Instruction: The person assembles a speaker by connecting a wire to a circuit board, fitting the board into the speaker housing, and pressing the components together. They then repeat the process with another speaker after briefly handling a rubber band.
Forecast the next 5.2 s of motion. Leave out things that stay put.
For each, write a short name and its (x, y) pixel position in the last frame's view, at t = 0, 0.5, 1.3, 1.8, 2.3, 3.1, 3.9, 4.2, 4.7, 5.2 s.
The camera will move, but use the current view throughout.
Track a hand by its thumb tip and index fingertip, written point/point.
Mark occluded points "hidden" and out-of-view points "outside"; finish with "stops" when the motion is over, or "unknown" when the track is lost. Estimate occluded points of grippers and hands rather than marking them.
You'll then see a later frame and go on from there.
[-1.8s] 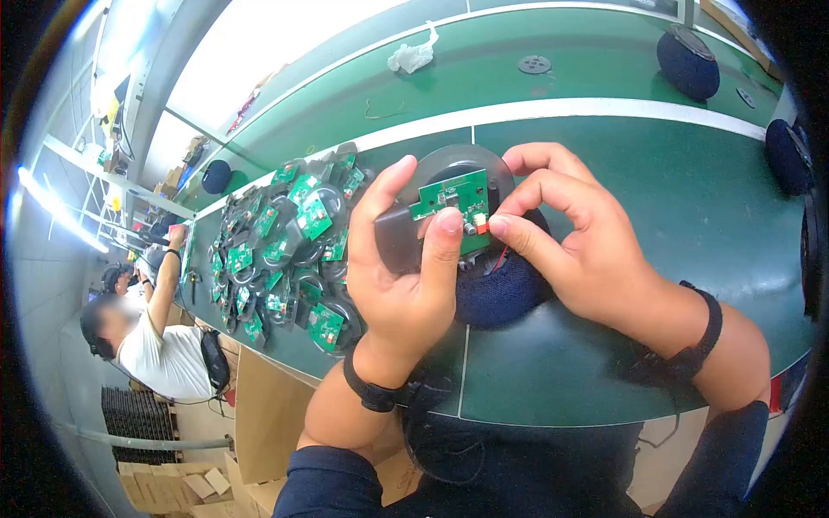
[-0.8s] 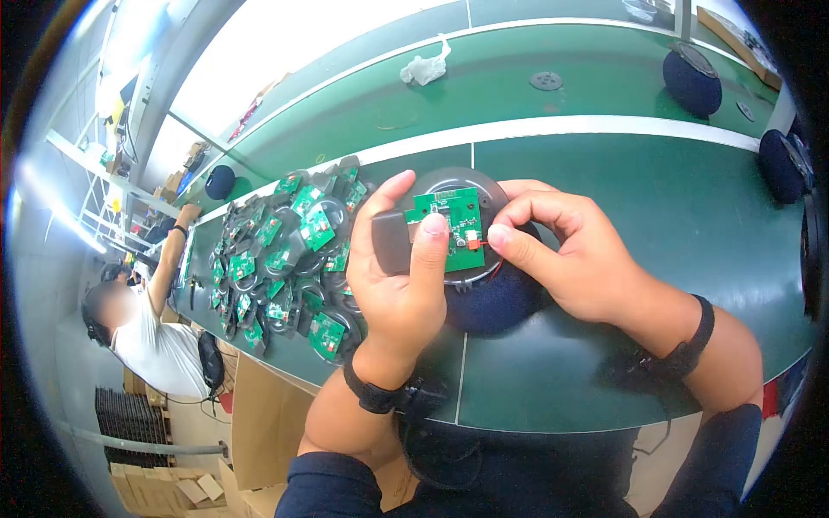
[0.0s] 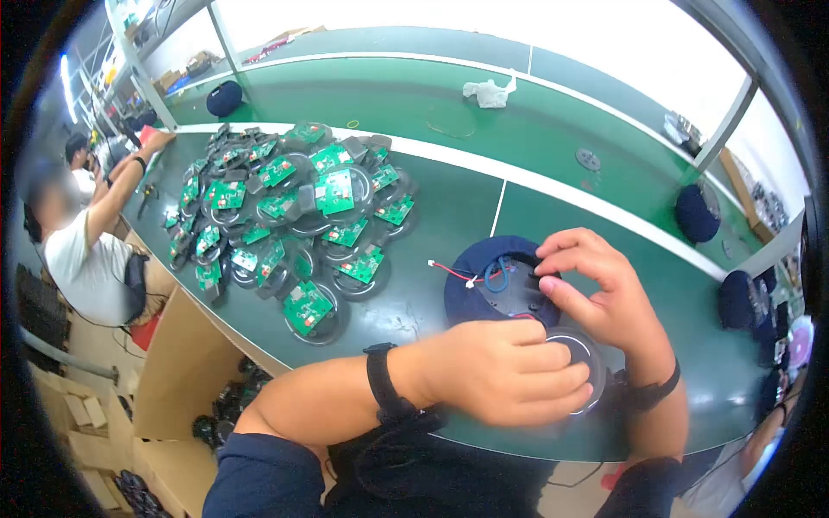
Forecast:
navy fabric speaker housing: (501, 285) (488, 278) (491, 280) (520, 266) (547, 305) stops
round cover with green circuit board: (570, 369) (569, 391) (572, 400) (569, 363) (492, 232) (490, 237) (517, 247) (513, 242) (515, 243) (520, 241)
left hand: (551, 396)/(579, 387) (541, 400)/(570, 388) (545, 393)/(576, 382) (547, 369)/(576, 345) (482, 215)/(471, 182) (478, 218)/(473, 188) (518, 246)/(493, 196) (513, 242)/(488, 194) (518, 244)/(491, 195) (521, 242)/(499, 194)
right hand: (548, 292)/(547, 278) (517, 294)/(512, 272) (517, 303)/(524, 283) (564, 267)/(563, 260) (573, 229)/(558, 223) (548, 266)/(547, 250) (544, 272)/(539, 270) stops

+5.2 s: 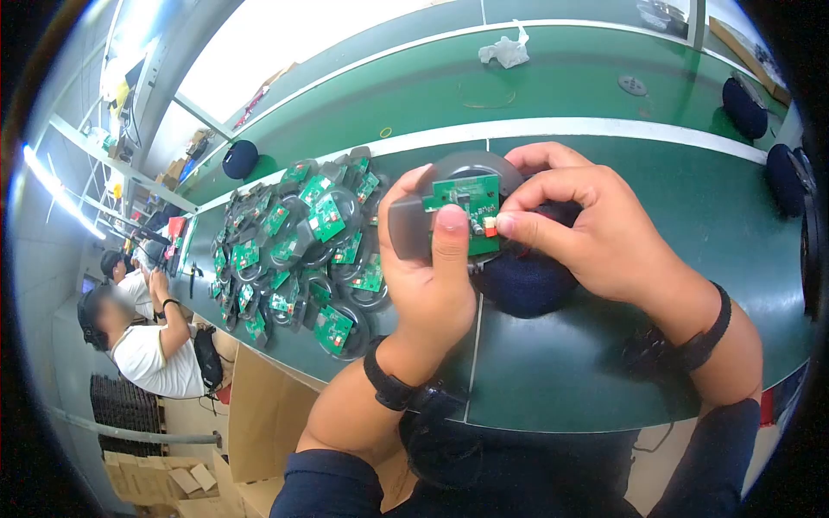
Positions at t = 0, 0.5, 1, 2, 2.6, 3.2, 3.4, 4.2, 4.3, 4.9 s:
navy fabric speaker housing: (527, 272) (527, 272) (527, 272) (520, 269) (499, 271) (503, 270) (503, 270) (498, 258) stops
round cover with green circuit board: (464, 207) (459, 201) (463, 202) (463, 206) (410, 206) (409, 211) (420, 205) (474, 223) (488, 222) (491, 245)
left hand: (455, 210)/(428, 167) (439, 187)/(428, 157) (446, 193)/(431, 159) (437, 182)/(431, 156) (407, 192)/(403, 168) (409, 191)/(411, 162) (409, 194)/(412, 156) (446, 226)/(456, 180) (445, 223)/(470, 175) (471, 214)/(469, 205)
right hand: (512, 227)/(516, 225) (510, 236)/(508, 178) (508, 228)/(504, 172) (522, 188)/(515, 178) (516, 210)/(508, 185) (543, 167)/(530, 168) (539, 170)/(516, 151) (506, 282)/(493, 161) (502, 274)/(494, 144) (486, 288)/(480, 169)

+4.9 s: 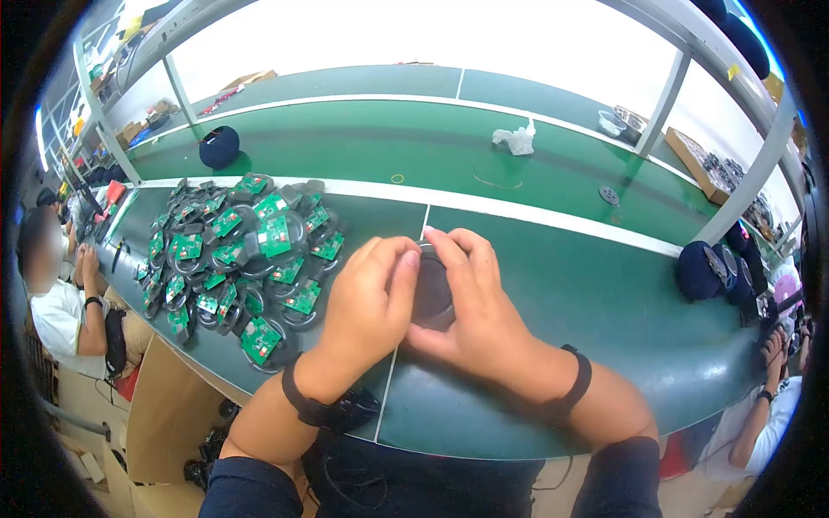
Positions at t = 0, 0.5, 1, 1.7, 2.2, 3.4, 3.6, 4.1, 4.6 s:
navy fabric speaker housing: (433, 300) (434, 300) (436, 285) (422, 238) (462, 153) stops
round cover with green circuit board: (431, 287) (436, 281) (438, 267) (433, 210) (475, 129) (461, 117) stops
small gray plastic disc: hidden hidden (433, 254) (397, 200) (423, 120) (345, 249) (426, 222) (598, 186) (570, 194)
left hand: (417, 263)/(415, 256) (424, 272)/(416, 271) (413, 282)/(422, 278) (367, 232)/(360, 220) (412, 238)/(412, 226) (444, 270)/(456, 248) (442, 279)/(455, 247) (458, 303)/(472, 269) (463, 304)/(473, 285)
right hand: (415, 323)/(434, 231) (417, 321)/(446, 226) (419, 313)/(455, 224) (438, 246)/(478, 182) (462, 140)/(504, 119) (499, 240)/(489, 246) (504, 233)/(495, 238) (614, 205)/(607, 211) (610, 209)/(607, 208)

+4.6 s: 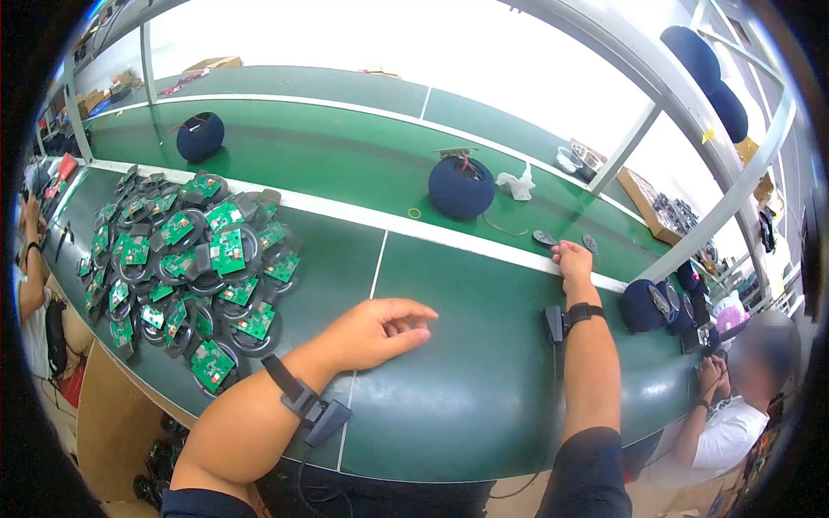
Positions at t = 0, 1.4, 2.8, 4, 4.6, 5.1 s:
thin pale strip: (505, 231) (427, 282) (428, 308) (424, 317) (441, 310) (457, 207)
small yellow rubber band: (414, 212) (414, 212) (414, 212) (414, 212) (414, 212) (452, 233)
left hand: (423, 338)/(433, 318) (420, 317)/(425, 311) (424, 343)/(420, 335) (421, 321)/(423, 318) (413, 294)/(414, 296) (423, 319)/(416, 327)
right hand: (560, 245)/(557, 244) (458, 297)/(456, 295) (443, 312)/(439, 310) (429, 327)/(425, 307) (440, 296)/(440, 294) (472, 236)/(480, 234)

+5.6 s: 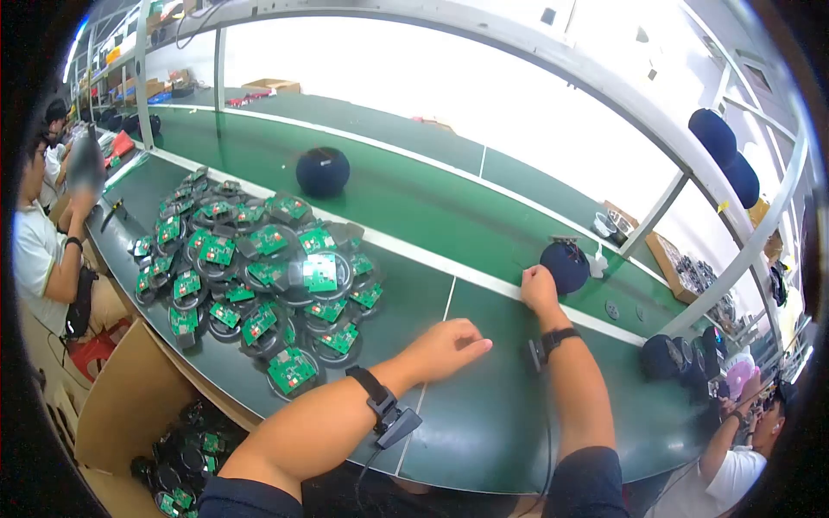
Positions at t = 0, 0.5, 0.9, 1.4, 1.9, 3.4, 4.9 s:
small yellow rubber band: (523, 297) (524, 317) (523, 341) hidden hidden hidden hidden
left hand: (487, 346)/(479, 349) (482, 341)/(482, 337) (483, 344)/(480, 339) (481, 340)/(479, 340) (477, 328)/(477, 325) (479, 344)/(481, 339) (485, 473)/(471, 465)
right hand: (527, 276)/(530, 279) (490, 342)/(483, 348) (498, 339)/(489, 342) (520, 343)/(508, 352) (489, 356)/(485, 351) (530, 315)/(514, 309) (378, 381)/(369, 370)

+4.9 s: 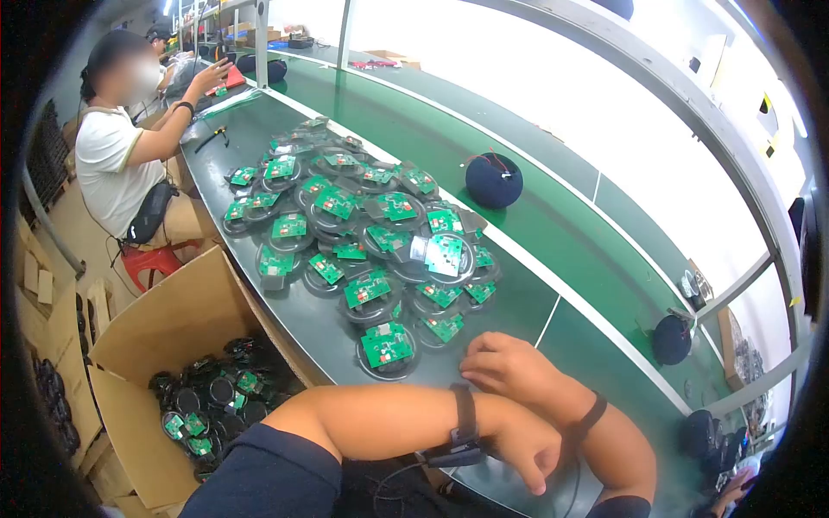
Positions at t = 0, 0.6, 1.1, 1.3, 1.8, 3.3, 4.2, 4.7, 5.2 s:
navy fabric speaker housing: (494, 180) (494, 180) (494, 180) (494, 180) (494, 180) (548, 216) (614, 370) (620, 361) (617, 362)
left hand: (537, 493)/(521, 482) (548, 478)/(532, 474) (551, 467)/(541, 469) (549, 466)/(539, 467) (569, 369)/(567, 371) (537, 220)/(534, 203) (567, 347)/(575, 339) (573, 344)/(576, 341) (576, 337)/(574, 341)
right hand: (471, 379)/(466, 366) (585, 304)/(583, 302) (610, 315)/(614, 303) (606, 317)/(605, 312) (605, 318)/(606, 322) (635, 315)/(637, 302) (632, 317)/(633, 304) (629, 315)/(633, 302) (629, 313)/(629, 309)

